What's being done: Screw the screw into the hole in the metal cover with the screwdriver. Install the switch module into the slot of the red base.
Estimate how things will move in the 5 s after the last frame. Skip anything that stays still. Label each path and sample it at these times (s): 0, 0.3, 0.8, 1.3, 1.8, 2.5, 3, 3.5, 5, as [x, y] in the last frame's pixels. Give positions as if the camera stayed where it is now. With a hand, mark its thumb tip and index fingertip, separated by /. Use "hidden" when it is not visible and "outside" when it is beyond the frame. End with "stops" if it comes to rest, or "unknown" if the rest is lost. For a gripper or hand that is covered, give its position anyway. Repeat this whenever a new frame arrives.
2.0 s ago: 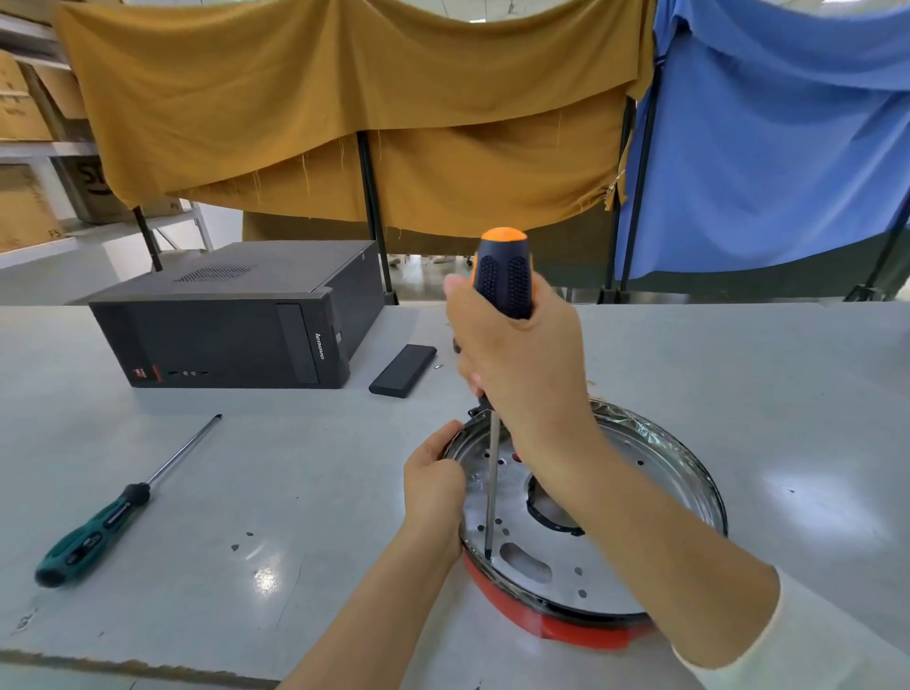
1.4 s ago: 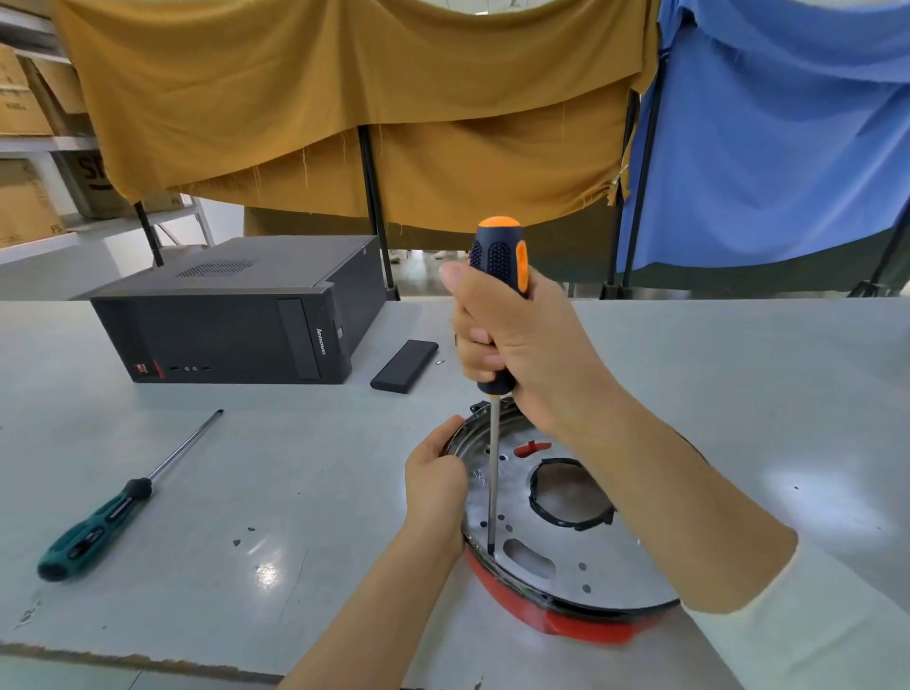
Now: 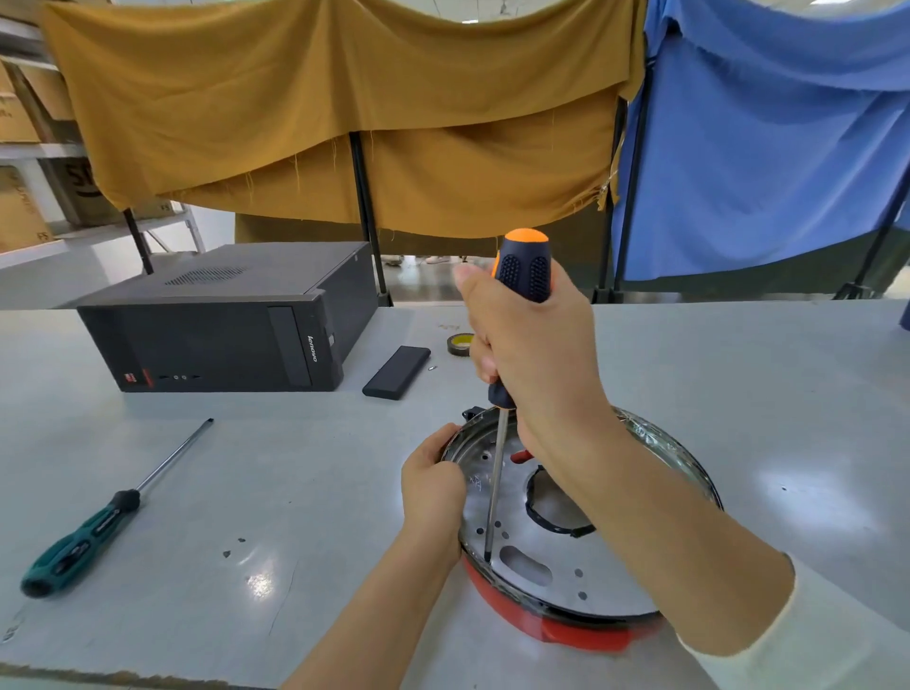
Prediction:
navy and orange screwdriver: [512, 346] [496, 354] [487, 347] [497, 344] [494, 346] [511, 348] [541, 306] [686, 291] [672, 429]
round red base with metal cover: [586, 524] [584, 529] [584, 525] [584, 526] [584, 529] [586, 530] [580, 522] [526, 520] [491, 437]
left hand: [453, 489]/[467, 430] [464, 483]/[479, 432] [455, 487]/[472, 432] [450, 496]/[468, 435] [453, 493]/[474, 434] [452, 491]/[475, 434] [445, 490]/[471, 430] [406, 485]/[442, 427] [383, 382]/[418, 323]
right hand: [458, 279]/[491, 299] [439, 305]/[405, 281] [425, 287]/[451, 308] [438, 285]/[482, 311] [446, 308]/[433, 314] [462, 279]/[496, 310] [482, 240]/[519, 278] [649, 284]/[654, 290] [584, 382]/[578, 377]

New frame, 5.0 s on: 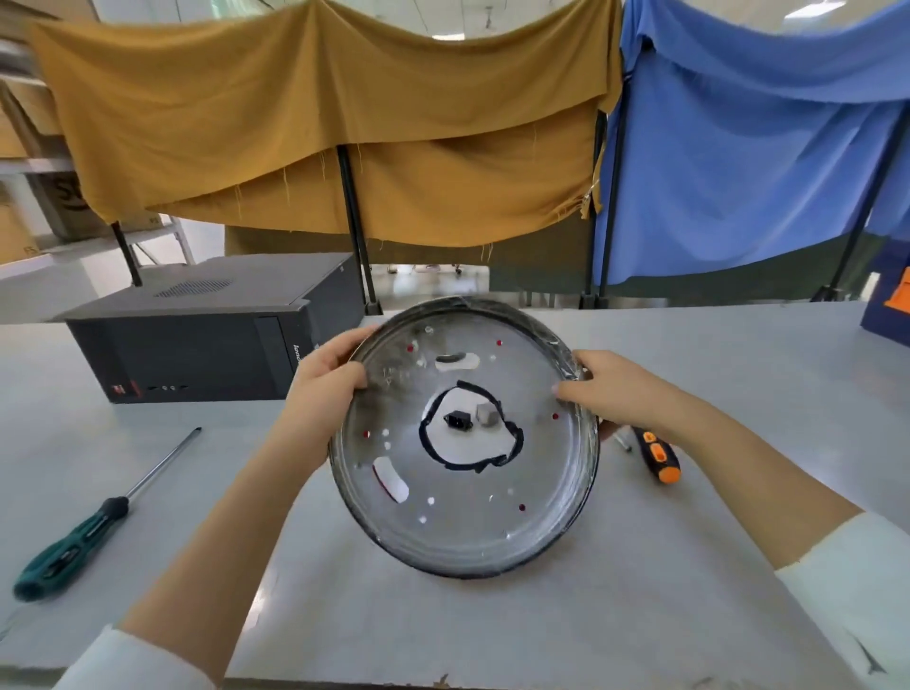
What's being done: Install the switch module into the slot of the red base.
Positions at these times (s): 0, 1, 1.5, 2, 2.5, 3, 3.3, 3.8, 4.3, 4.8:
round red base with metal cover: [465, 437] [473, 514] [482, 549] [480, 554] [525, 564] [526, 540] [518, 534] [515, 539] [519, 544] [520, 545]
gray switch module: hidden hidden [487, 411] [487, 411] [487, 411] [487, 411] [478, 410] [469, 410] [467, 413] [466, 419]
left hand: [363, 387]/[394, 331] [406, 414]/[403, 391] [411, 456]/[391, 435] [427, 438]/[427, 425] [474, 431]/[478, 431] [493, 407]/[473, 432] [480, 405]/[462, 430] [477, 407]/[460, 430] [487, 456]/[461, 412] [483, 448]/[466, 421]
right hand: [552, 384]/[546, 380] [584, 486]/[546, 462] [567, 471]/[524, 433] [546, 495]/[552, 457] [538, 443]/[517, 433] [482, 412]/[476, 390] [485, 412]/[466, 401] [448, 399]/[471, 395] [462, 401]/[459, 403] [453, 405]/[462, 413]

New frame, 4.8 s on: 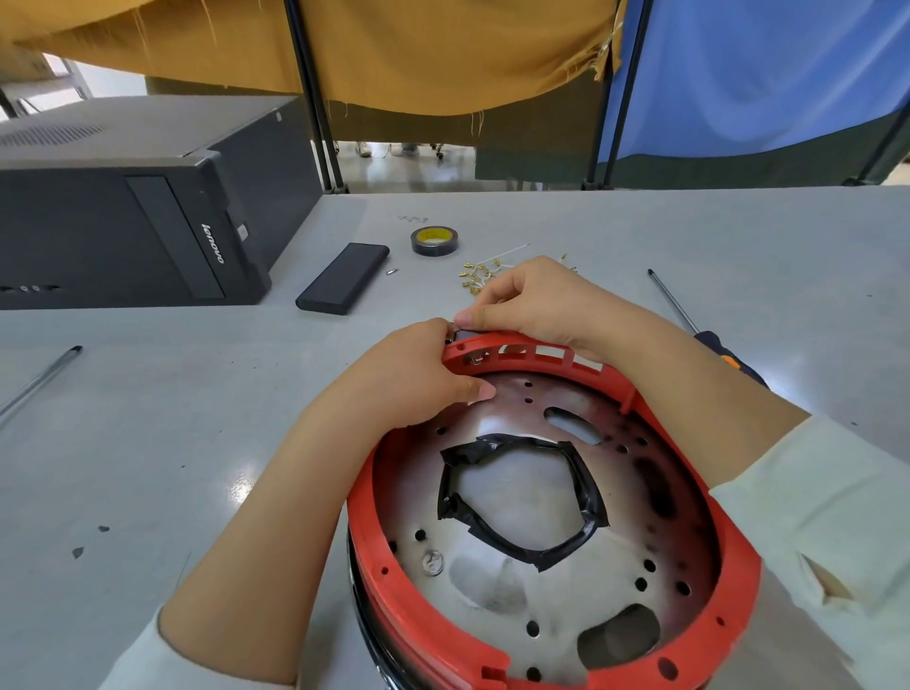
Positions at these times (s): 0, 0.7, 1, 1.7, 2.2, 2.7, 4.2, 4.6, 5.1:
gray switch module: [468, 339] [471, 345] [475, 351] [476, 350] [477, 350] [478, 352] [478, 366] stops
left hand: [493, 381]/[466, 340] [482, 371]/[465, 332] [477, 371]/[464, 339] [473, 372]/[457, 339] [468, 370]/[460, 340] [467, 362]/[457, 342] [457, 367]/[460, 352] [451, 364]/[488, 345] [449, 366]/[490, 351]
right hand: [448, 317]/[460, 329] [450, 318]/[460, 330] [451, 319]/[461, 333] [466, 319]/[462, 337] [481, 366]/[462, 335] [479, 370]/[465, 339] [481, 378]/[461, 345] [551, 302]/[529, 298] [524, 328]/[529, 323]

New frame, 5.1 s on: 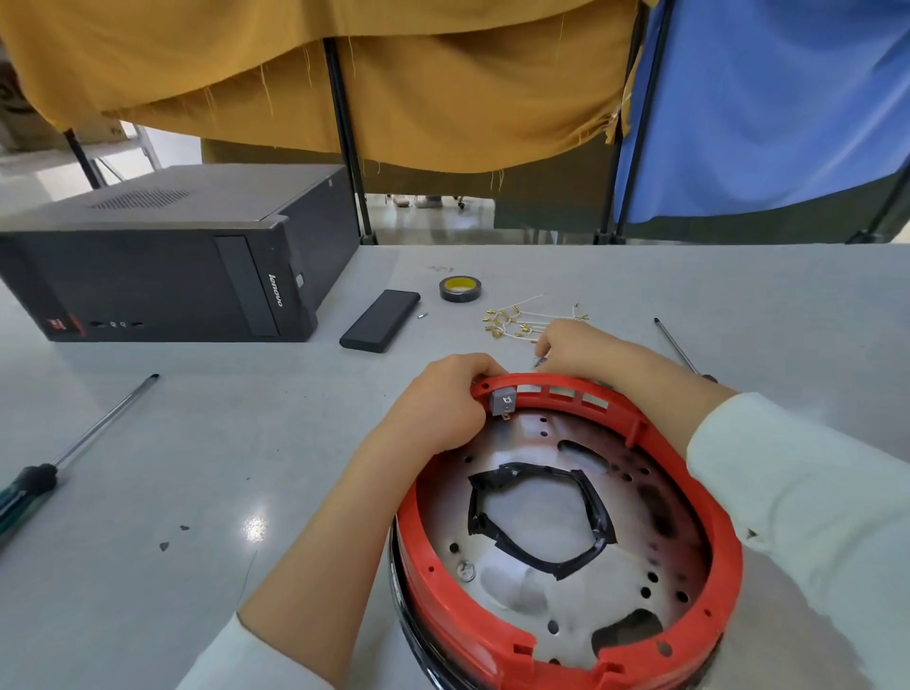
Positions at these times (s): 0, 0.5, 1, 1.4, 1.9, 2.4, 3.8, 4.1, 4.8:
round red base with metal cover: [560, 536] [563, 546] [557, 552] [560, 560] stops
gray switch module: [542, 363] [528, 349] [517, 376] [516, 382] [517, 392] [518, 395] [518, 390] [522, 396] [522, 399]
left hand: [475, 399]/[512, 387] [474, 405]/[499, 383] [548, 431]/[498, 337] [535, 424]/[507, 380] [532, 424]/[511, 365] [532, 421]/[513, 367] [529, 416]/[505, 388] [541, 426]/[504, 390] [539, 427]/[499, 395]
right hand: [541, 368]/[545, 364] [501, 350]/[516, 326] [503, 361]/[505, 365] [490, 358]/[501, 375] [499, 362]/[500, 376] [500, 364]/[502, 375] [525, 401]/[508, 374] [529, 422]/[514, 380] [529, 426]/[515, 382]

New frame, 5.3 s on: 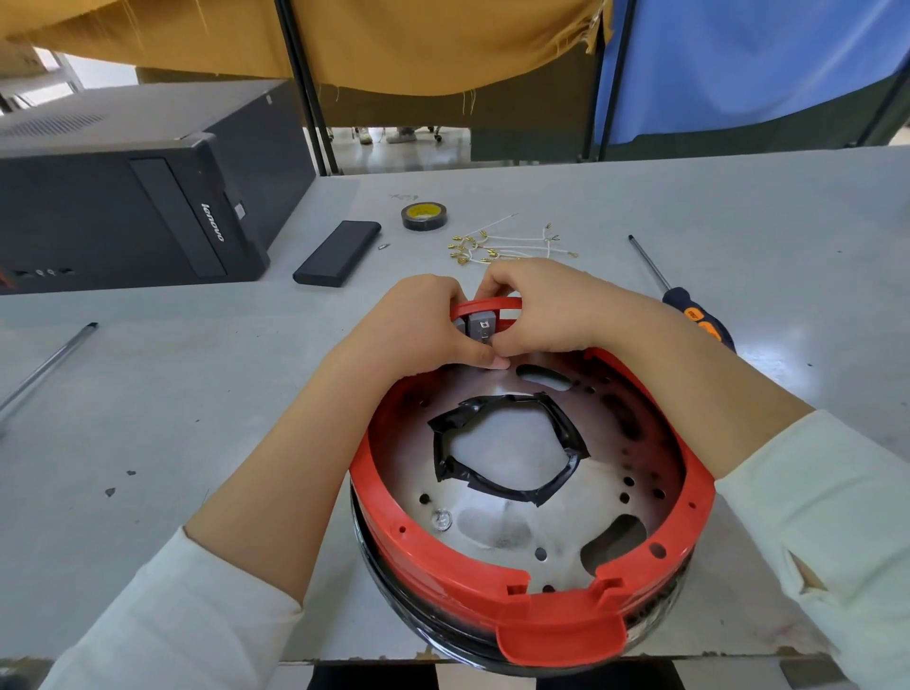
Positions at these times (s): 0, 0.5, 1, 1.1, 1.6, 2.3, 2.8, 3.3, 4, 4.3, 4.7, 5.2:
gray switch module: hidden [552, 287] [543, 287] [546, 290] [534, 265] [501, 297] [494, 297] [502, 306] [506, 297] [504, 308] [502, 309] [503, 318]
left hand: [506, 357]/[460, 324] [505, 332]/[486, 313] [496, 326]/[483, 312] [496, 328]/[483, 313] [490, 327]/[470, 321] [495, 330]/[477, 320] [494, 330]/[472, 328] [494, 330]/[485, 313] [495, 329]/[487, 308] [496, 331]/[481, 286] [493, 333]/[483, 312] [493, 331]/[481, 312]
right hand: [488, 347]/[475, 309] [577, 244]/[552, 232] [546, 298]/[525, 290] [545, 299]/[545, 307] [501, 273]/[520, 248] [477, 283]/[487, 287] [488, 283]/[488, 289] [496, 286]/[495, 286] [505, 276]/[486, 272] [503, 281]/[515, 302] [500, 276]/[510, 303] [477, 278]/[499, 312]

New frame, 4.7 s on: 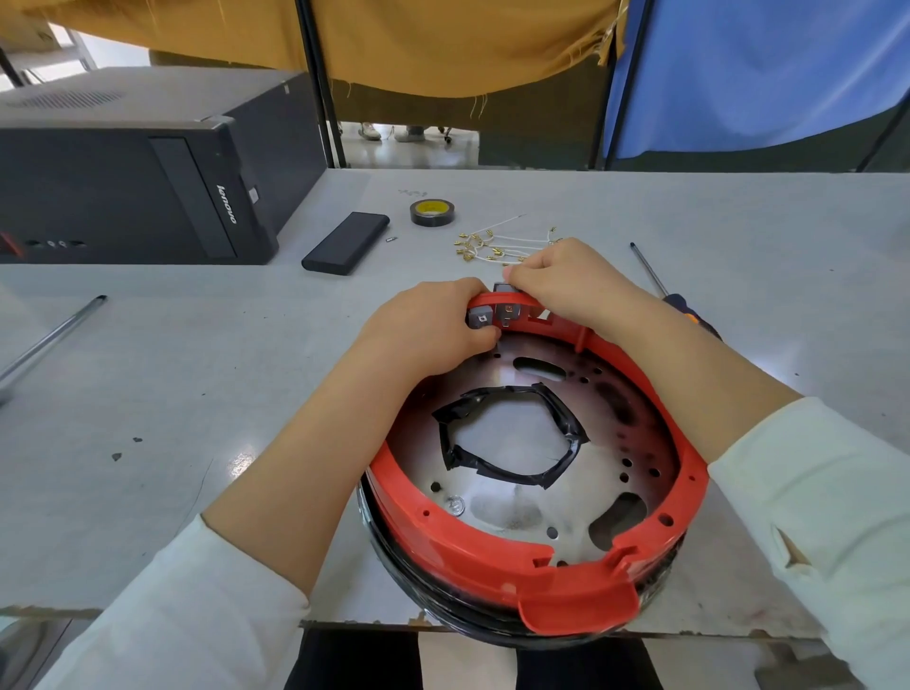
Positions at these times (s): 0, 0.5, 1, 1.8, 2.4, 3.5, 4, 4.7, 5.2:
gray switch module: hidden hidden hidden hidden hidden [583, 228] [525, 280] [525, 307] [526, 313]
left hand: [496, 325]/[487, 306] [496, 324]/[485, 306] [496, 323]/[487, 302] [516, 350]/[489, 309] [524, 330]/[493, 308] [520, 318]/[493, 313] [510, 313]/[473, 319] [535, 343]/[513, 293] [528, 345]/[515, 300]
right hand: [506, 271]/[514, 298] [484, 272]/[503, 307] [490, 265]/[514, 304] [494, 243]/[533, 298] [509, 257]/[503, 291] [562, 228]/[585, 218] [528, 271]/[519, 285] [503, 278]/[530, 286] [512, 276]/[522, 289]

